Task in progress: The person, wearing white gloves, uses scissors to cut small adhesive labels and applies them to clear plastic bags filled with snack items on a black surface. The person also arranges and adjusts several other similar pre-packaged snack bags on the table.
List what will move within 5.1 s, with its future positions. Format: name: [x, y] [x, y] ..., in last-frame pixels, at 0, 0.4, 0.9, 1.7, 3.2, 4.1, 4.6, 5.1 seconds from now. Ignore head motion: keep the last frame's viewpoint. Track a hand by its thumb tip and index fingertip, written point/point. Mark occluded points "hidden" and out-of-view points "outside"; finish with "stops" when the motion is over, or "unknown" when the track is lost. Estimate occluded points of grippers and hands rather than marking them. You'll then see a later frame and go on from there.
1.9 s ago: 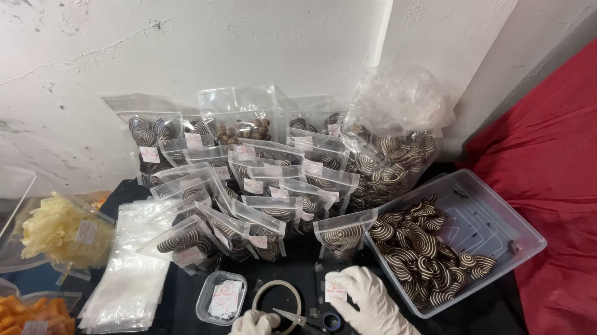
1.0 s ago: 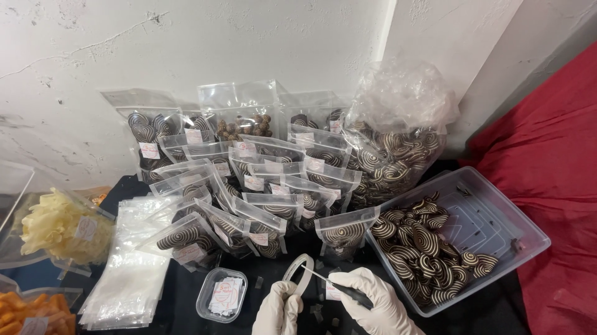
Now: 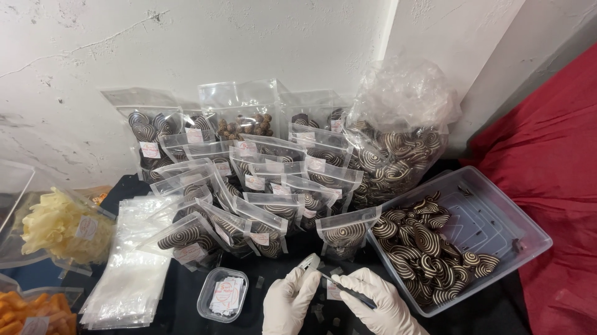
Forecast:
dark-handled scissors: [347, 289] [345, 282] [343, 289] [341, 289] [342, 277] [359, 282] [358, 289] [372, 279]
left hand: [317, 276]/[311, 276] [319, 277]/[309, 278] [318, 274]/[311, 268] [324, 273]/[316, 256] [327, 274]/[315, 257] [337, 295]/[327, 294] [335, 291]/[320, 304] [312, 285]/[308, 279]
right hand: [342, 296]/[335, 276] [341, 289]/[336, 270] [338, 299]/[332, 278] [337, 294]/[331, 272] [340, 287]/[334, 259] [342, 283]/[340, 275] [339, 284]/[345, 286] [352, 272]/[354, 279]

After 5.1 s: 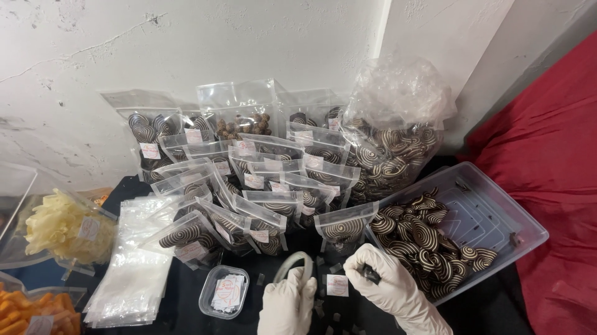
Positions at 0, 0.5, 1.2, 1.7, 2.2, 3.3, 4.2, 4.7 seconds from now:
roll of clear tape: [294, 274] [309, 273] [299, 279] [298, 282] [298, 278] [277, 295] stops
dark-handled scissors: [369, 274] [358, 270] [356, 255] [337, 289] [331, 294] [334, 318] hidden hidden
small white label with red print: [338, 286] [338, 286] [338, 286] [338, 286] hidden [337, 287] [352, 266] [354, 268]
left hand: [311, 281]/[307, 276] [335, 287]/[328, 276] [294, 277]/[306, 257] [304, 259]/[312, 255] [305, 287]/[305, 264] [326, 280]/[330, 282] [356, 270]/[335, 250] [360, 275]/[339, 255]
right hand: [350, 267]/[351, 274] [336, 268]/[334, 270] [355, 268]/[349, 249] [345, 323]/[324, 279] [329, 316]/[321, 278] [337, 277]/[330, 273] [365, 263]/[357, 257] [361, 260]/[356, 256]

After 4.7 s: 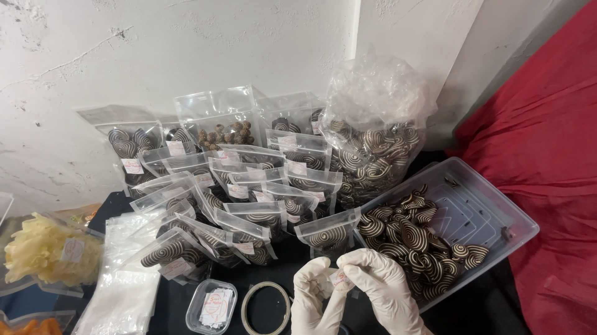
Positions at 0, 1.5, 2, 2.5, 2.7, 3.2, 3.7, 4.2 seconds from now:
roll of clear tape: [267, 309] [267, 309] [267, 309] [267, 309] [267, 309] [267, 309] [264, 305] [299, 288]
dark-handled scissors: hidden hidden hidden hidden hidden hidden [308, 310] [333, 285]
small white label with red print: [340, 278] [334, 259] [328, 262] [334, 267] [333, 264] [331, 250] stops
clear pouch of spiral snacks: [329, 235] [328, 247] [325, 248] [330, 253] [328, 252] [326, 240] stops
left hand: [348, 284]/[325, 264] [308, 252]/[310, 238] [321, 254]/[311, 241] [324, 256]/[316, 244] [319, 257]/[314, 243] [306, 251]/[296, 222] [284, 284]/[276, 274] [298, 305]/[300, 296]
right hand: [347, 268]/[343, 264] [339, 255]/[337, 254] [333, 258]/[333, 257] [334, 254]/[336, 241] [336, 252]/[332, 234] [351, 248]/[358, 208] [321, 317]/[312, 289] [340, 302]/[328, 268]

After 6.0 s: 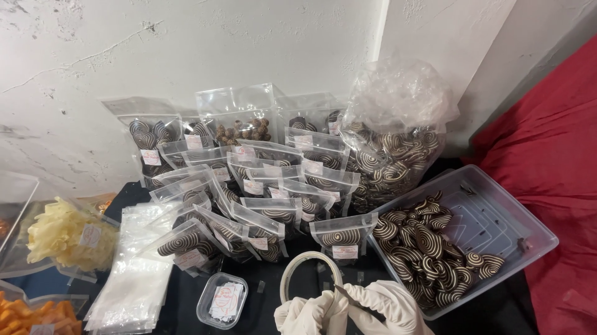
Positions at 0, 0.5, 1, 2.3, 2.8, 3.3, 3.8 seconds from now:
dark-handled scissors: [359, 306] [364, 297] [363, 292] [356, 296] [357, 292] [356, 296] [357, 297]
right hand: [348, 302]/[348, 285] [351, 298]/[356, 282] [352, 295]/[354, 277] [341, 292]/[345, 282] stops

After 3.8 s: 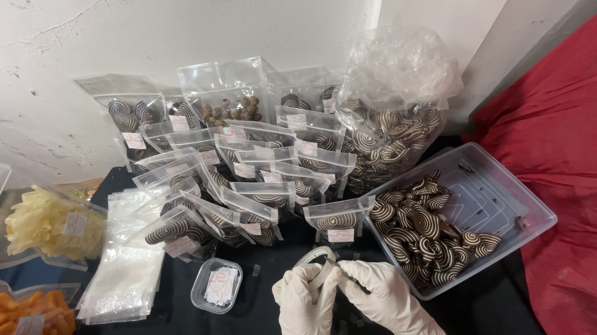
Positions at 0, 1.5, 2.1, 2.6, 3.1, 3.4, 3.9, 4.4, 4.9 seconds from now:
roll of clear tape: [314, 271] [314, 270] [297, 275] [297, 276] [297, 280] [301, 278] [288, 273] [241, 288] [243, 295]
dark-handled scissors: [353, 280] [362, 266] [351, 292] [354, 280] [340, 282] [334, 286] [328, 289] [317, 281] [284, 306]
left hand: [337, 273]/[321, 272] [330, 288]/[321, 252] [293, 272]/[300, 255] [287, 267]/[302, 253] [283, 267]/[305, 255] [293, 263]/[309, 257] [283, 282]/[299, 266] [264, 277]/[255, 277] [262, 285]/[268, 277]
right hand: [337, 275]/[341, 263] [351, 264]/[353, 269] [366, 290]/[350, 262] [371, 301]/[362, 268] [358, 312]/[344, 272] [349, 310]/[337, 271] [340, 309]/[332, 279] [332, 305]/[332, 285] [299, 310]/[290, 296]

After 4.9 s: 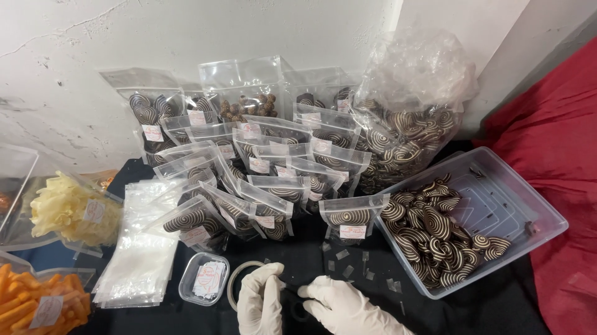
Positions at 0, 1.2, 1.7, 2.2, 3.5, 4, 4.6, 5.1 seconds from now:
dark-handled scissors: [293, 300] [305, 276] stops
small white label with red print: [353, 232] [352, 233] [349, 235] [346, 236] [358, 251] [354, 249] [352, 252] [328, 221]
clear pouch of spiral snacks: [352, 219] [347, 223] [343, 229] [339, 230] [353, 240] [349, 238] [350, 238] [326, 210]
left hand: [273, 277]/[279, 270] [345, 246]/[338, 227] [342, 252]/[348, 234] [345, 253]/[346, 236] [351, 260]/[324, 232] [347, 259]/[306, 234] [329, 243]/[330, 231] [309, 216]/[296, 196]
right hand: [307, 305]/[298, 292] [373, 240]/[364, 237] [364, 246]/[356, 240] [359, 248]/[355, 242] [364, 250]/[375, 220] [363, 250]/[374, 220] [366, 252]/[379, 219] [368, 252]/[379, 220]

